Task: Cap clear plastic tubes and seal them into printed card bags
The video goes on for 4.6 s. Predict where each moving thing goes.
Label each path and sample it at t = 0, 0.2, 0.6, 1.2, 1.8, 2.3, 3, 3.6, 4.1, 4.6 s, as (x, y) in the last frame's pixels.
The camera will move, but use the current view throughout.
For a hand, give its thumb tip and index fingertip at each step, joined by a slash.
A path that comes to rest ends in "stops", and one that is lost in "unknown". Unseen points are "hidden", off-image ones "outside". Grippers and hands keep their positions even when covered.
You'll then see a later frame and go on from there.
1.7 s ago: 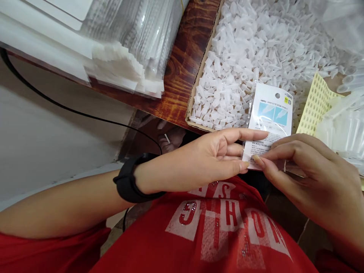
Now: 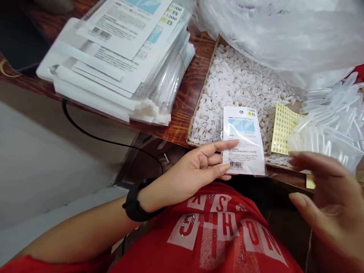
clear bag with printed card: (243, 141) (249, 145) (251, 150) (254, 155) (264, 217) (251, 209) (246, 207) (247, 212) (293, 151) (294, 216)
left hand: (235, 166)/(240, 142) (241, 171)/(243, 146) (244, 178)/(242, 151) (246, 185)/(245, 156) (332, 146)/(325, 119) (281, 205)/(258, 211) unknown
right hand: (279, 186)/(292, 152) (273, 191)/(274, 180) (281, 186)/(280, 189) (276, 191)/(278, 201) (298, 246)/(296, 254) (296, 216)/(296, 215) (289, 207)/(292, 209) (281, 209)/(279, 210) (340, 192)/(327, 198) (336, 244)/(332, 256)

